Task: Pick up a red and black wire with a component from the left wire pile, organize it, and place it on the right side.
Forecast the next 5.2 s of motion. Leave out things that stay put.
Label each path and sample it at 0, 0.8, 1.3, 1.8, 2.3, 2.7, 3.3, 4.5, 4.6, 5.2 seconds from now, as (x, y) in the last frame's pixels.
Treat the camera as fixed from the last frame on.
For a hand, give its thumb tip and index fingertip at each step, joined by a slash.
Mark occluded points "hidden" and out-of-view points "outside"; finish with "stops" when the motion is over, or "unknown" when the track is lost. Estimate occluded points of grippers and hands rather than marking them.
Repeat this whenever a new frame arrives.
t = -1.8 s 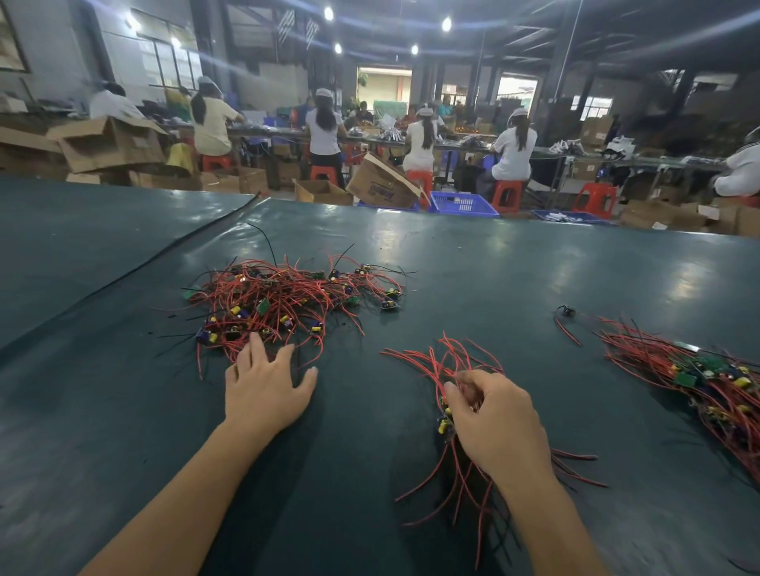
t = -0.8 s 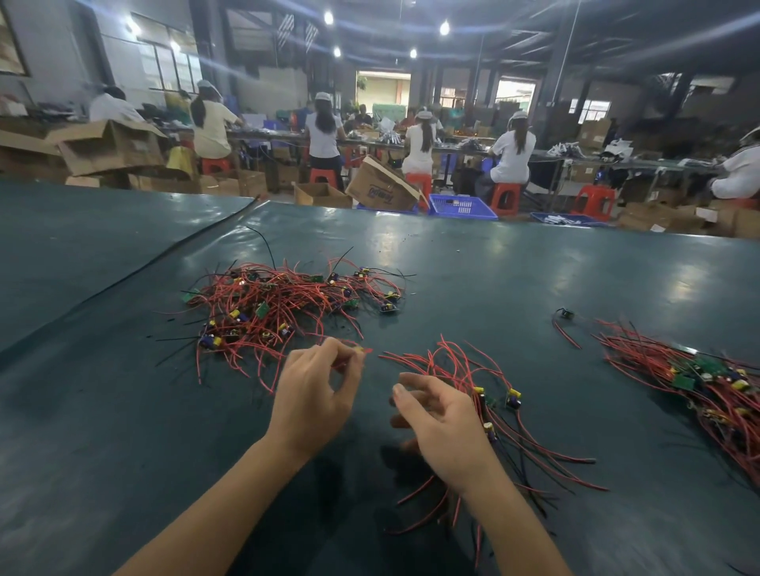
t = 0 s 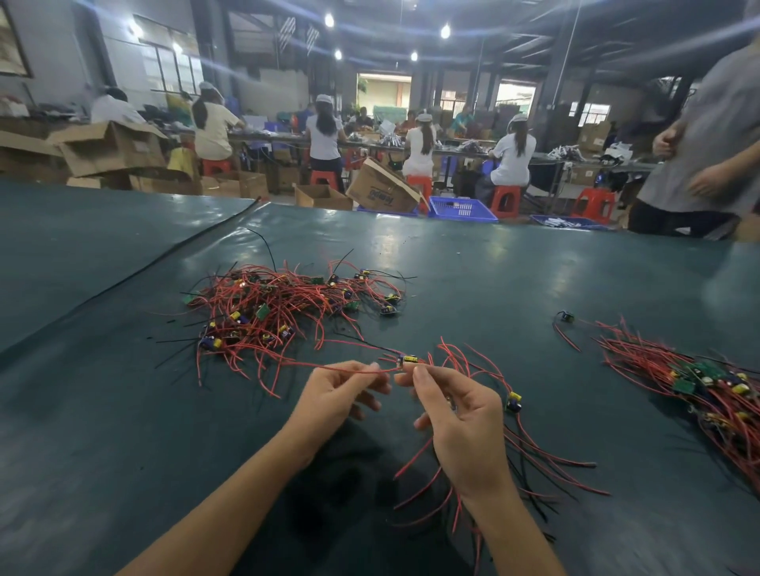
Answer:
small circuit board with red and black wires: (408, 361) (374, 346) (373, 347) (399, 370) (413, 377) (391, 382) (402, 386) (388, 403) (390, 401) (411, 379)
left hand: (375, 364)/(388, 379) (372, 345)/(382, 353) (373, 349)/(390, 357) (410, 378)/(421, 379) (411, 368)/(407, 402) (395, 366)/(388, 400) (408, 372)/(396, 405) (399, 359)/(408, 418) (394, 361)/(406, 407) (408, 363)/(425, 393)
right hand: (415, 366)/(398, 369) (426, 385)/(417, 352) (370, 405)/(405, 342) (411, 371)/(404, 362) (423, 362)/(408, 366) (492, 347)/(477, 348) (445, 353)/(427, 357) (396, 372)/(393, 423) (399, 379)/(385, 402) (413, 369)/(404, 370)

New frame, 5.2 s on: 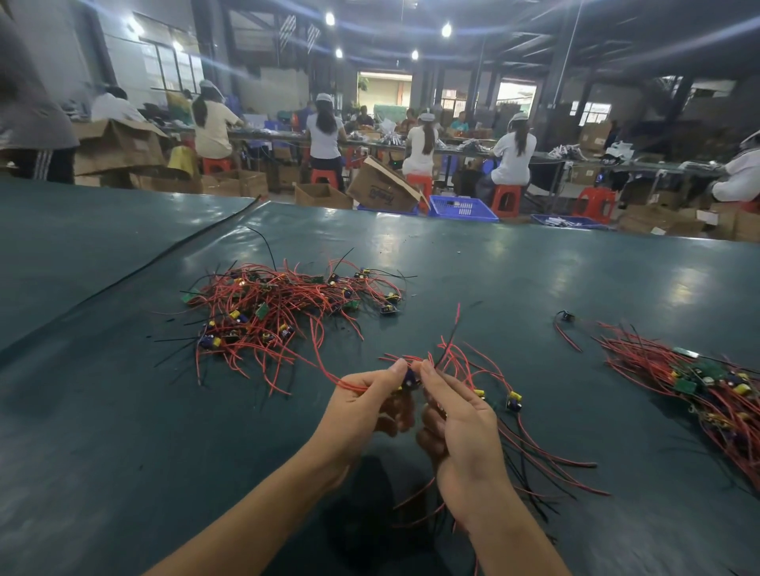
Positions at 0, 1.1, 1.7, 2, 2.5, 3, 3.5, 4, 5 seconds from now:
small circuit board with red and black wires: (411, 378) (410, 388) (381, 382) (358, 382) (386, 393) (389, 401) (457, 402) hidden hidden
small circuit board with red and black wires: hidden hidden hidden hidden hidden hidden hidden (275, 355) (409, 410)
left hand: (408, 362)/(426, 392) (411, 373)/(407, 415) (393, 348)/(365, 409) (380, 366)/(335, 405) (399, 359)/(400, 409) (401, 363)/(397, 416) (313, 363)/(301, 341) (272, 363)/(282, 358) (400, 382)/(401, 381)
right hand: (413, 368)/(404, 369) (430, 358)/(416, 362) (522, 336)/(469, 344) (532, 328)/(411, 359) (369, 420)/(383, 385) (370, 416)/(390, 396) (431, 391)/(447, 393) (437, 378)/(439, 386) (423, 379)/(415, 387)

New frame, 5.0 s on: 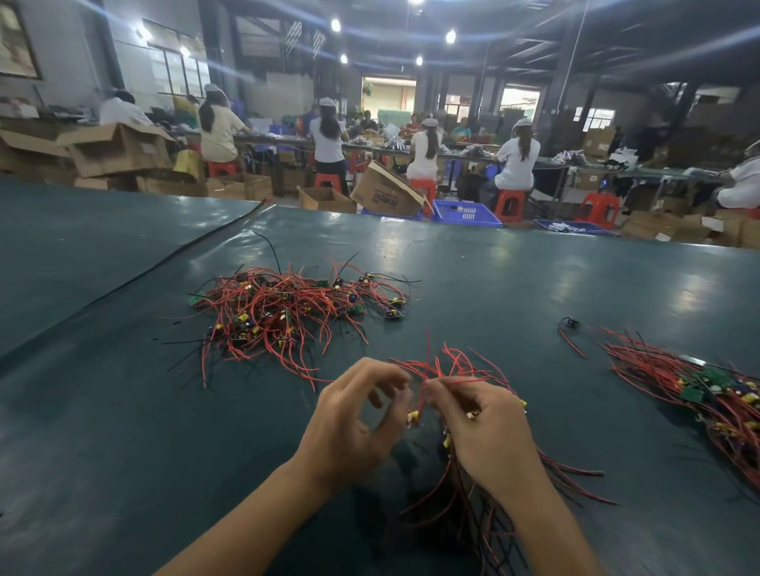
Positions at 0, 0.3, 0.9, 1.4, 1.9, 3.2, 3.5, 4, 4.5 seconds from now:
small circuit board with red and black wires: (414, 416) (411, 390) (406, 394) (411, 399) (421, 384) (425, 390) (422, 393) (390, 357) (397, 384)
left hand: (406, 388)/(407, 386) (380, 357)/(401, 414) (407, 377)/(408, 394) (388, 368)/(399, 394) (419, 377)/(419, 398) (432, 383)/(426, 417) (426, 388)/(422, 418) (389, 359)/(397, 372) (397, 352)/(398, 408)
right hand: (429, 384)/(420, 392) (450, 367)/(432, 372) (447, 363)/(436, 374) (439, 371)/(430, 392) (434, 379)/(419, 378) (420, 375)/(417, 400) (460, 360)/(445, 371) (508, 345)/(488, 362) (429, 369)/(406, 403)

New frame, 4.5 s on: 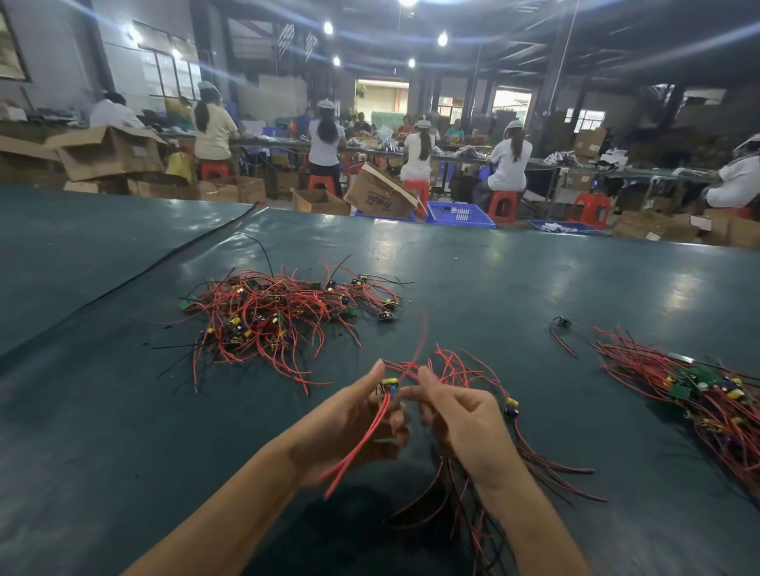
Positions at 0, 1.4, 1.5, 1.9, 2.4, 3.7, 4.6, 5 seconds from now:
small circuit board with red and black wires: (388, 386) (404, 395) (403, 393) (407, 389) (392, 382) (363, 374) (421, 361) (444, 389)
left hand: (388, 354)/(389, 410) (418, 394)/(419, 429) (418, 391)/(418, 432) (419, 392)/(407, 436) (410, 381)/(409, 419) (378, 365)/(358, 411) (391, 380)/(375, 411) (326, 357)/(321, 374)
right hand: (420, 370)/(397, 404) (417, 375)/(400, 394) (418, 374)/(401, 388) (495, 359)/(476, 368) (438, 359)/(420, 378) (472, 348)/(465, 365) (426, 371)/(418, 344) (434, 384)/(431, 365)

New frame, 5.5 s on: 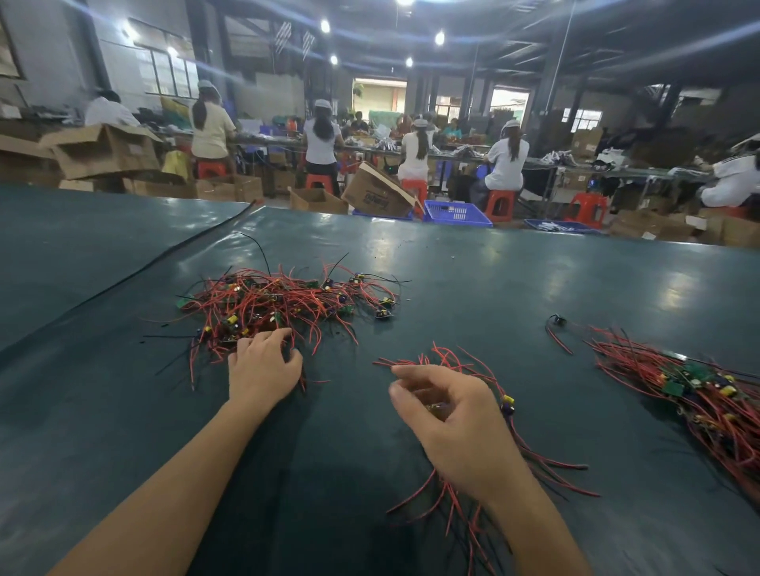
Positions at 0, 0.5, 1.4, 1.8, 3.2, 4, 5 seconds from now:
small circuit board with red and black wires: hidden (284, 349) (332, 363) (399, 375) (374, 385) (395, 378) (410, 385)
left hand: (295, 348)/(285, 327) (288, 350)/(293, 342) (338, 357)/(349, 348) (387, 409)/(390, 399) (371, 350)/(396, 363) (387, 372)/(373, 368) (411, 378)/(410, 406)
right hand: (393, 387)/(388, 371) (330, 421)/(361, 380) (391, 393)/(396, 382) (394, 385)/(394, 380) (389, 392)/(377, 366) (409, 370)/(398, 370) (407, 371)/(390, 386)

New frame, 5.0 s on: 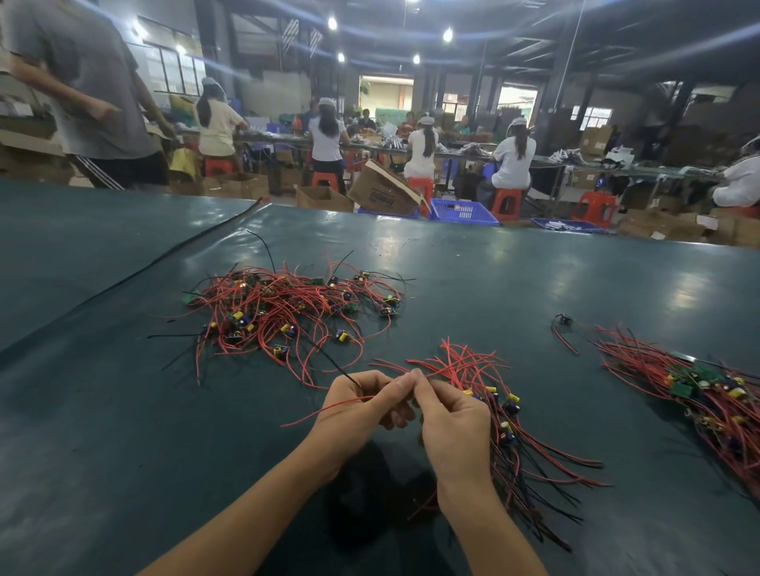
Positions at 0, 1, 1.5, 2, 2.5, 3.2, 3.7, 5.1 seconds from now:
small circuit board with red and black wires: (413, 382) (390, 371) (405, 383) (385, 373) (378, 364) (382, 400) (404, 379) (411, 387)
left hand: (415, 376)/(414, 404) (392, 360)/(400, 389) (413, 373)/(403, 406) (403, 365)/(385, 393) (383, 351)/(388, 364) (401, 370)/(417, 418) (419, 400)/(422, 409) (413, 376)/(411, 409)
right hand: (411, 369)/(394, 383) (473, 338)/(465, 357) (438, 347)/(424, 373) (487, 341)/(480, 355) (479, 349)/(484, 336) (390, 372)/(382, 414) (421, 361)/(410, 366) (414, 358)/(401, 376)

